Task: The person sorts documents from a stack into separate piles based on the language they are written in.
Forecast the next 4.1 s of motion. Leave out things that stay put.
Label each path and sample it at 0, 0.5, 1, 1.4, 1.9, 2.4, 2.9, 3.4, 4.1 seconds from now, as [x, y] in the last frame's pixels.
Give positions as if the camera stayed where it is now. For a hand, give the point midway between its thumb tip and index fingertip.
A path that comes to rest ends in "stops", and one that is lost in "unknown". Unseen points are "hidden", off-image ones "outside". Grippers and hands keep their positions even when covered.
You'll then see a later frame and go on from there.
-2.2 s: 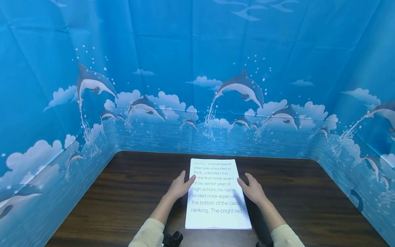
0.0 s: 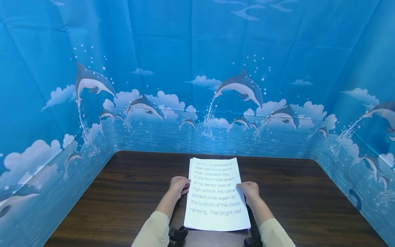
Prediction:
white sheet with English text: [215, 191] [214, 190] [215, 188] [217, 186] [217, 184] [214, 180] [204, 174] [194, 171] [174, 173]
left hand: [184, 180] [186, 184] [185, 183] [187, 181] [187, 179] [183, 175] [173, 169] [162, 167] [141, 170]
right hand: [235, 186] [234, 186] [236, 185] [239, 182] [239, 179] [235, 175] [225, 171] [215, 168] [195, 169]

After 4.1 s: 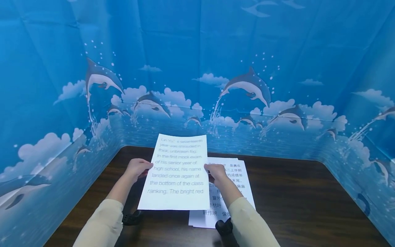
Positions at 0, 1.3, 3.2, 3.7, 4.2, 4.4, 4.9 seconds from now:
white sheet with English text: [178, 169] [159, 181] [158, 187] stops
left hand: [147, 166] [127, 175] unknown
right hand: [200, 166] [181, 180] [178, 185] [182, 181] [198, 173] [204, 171] [222, 170]

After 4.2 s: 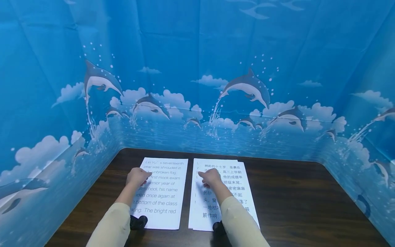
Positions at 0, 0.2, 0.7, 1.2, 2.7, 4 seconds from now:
left hand: [144, 176] [148, 175] [158, 174] [171, 175] [192, 185] [191, 183]
right hand: [198, 175] [204, 173] [222, 172] [238, 173] [246, 187] [244, 189]

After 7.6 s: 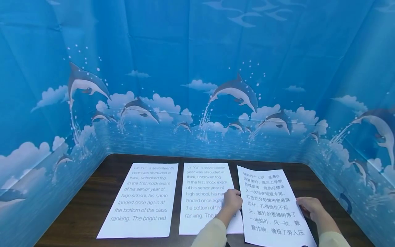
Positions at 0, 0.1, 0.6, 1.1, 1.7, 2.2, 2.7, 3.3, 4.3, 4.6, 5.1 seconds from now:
left hand: [236, 196] [236, 197] [239, 197] [240, 193] [236, 187] [220, 179] [202, 175] [185, 178] unknown

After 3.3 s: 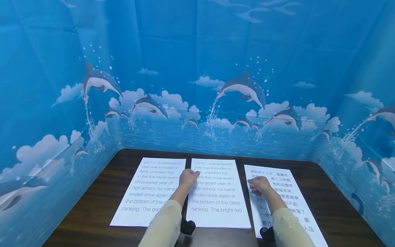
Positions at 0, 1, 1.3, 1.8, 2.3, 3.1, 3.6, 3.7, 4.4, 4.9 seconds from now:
white sheet with English text: [216, 191] [216, 191] [216, 190] [217, 191] [215, 190] [206, 178] [193, 175] [190, 174] [170, 175] [161, 178]
right hand: [247, 183] [240, 186] [240, 185] [237, 186] [234, 186] [226, 177] [215, 175] [212, 175] [192, 174] [183, 177]

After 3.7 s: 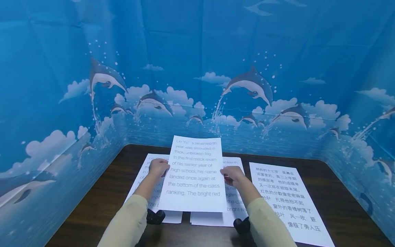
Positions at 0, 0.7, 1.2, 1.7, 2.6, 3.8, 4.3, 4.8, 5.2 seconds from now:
white sheet with English text: [195, 172] [175, 171] [166, 174] [163, 176] [163, 184] [160, 186] stops
left hand: [164, 165] [143, 163] [134, 166] [132, 166] [133, 171] unknown
right hand: [217, 173] [197, 171] [188, 173] [185, 177] [181, 183] [181, 181] [193, 173] [210, 169] [224, 172]

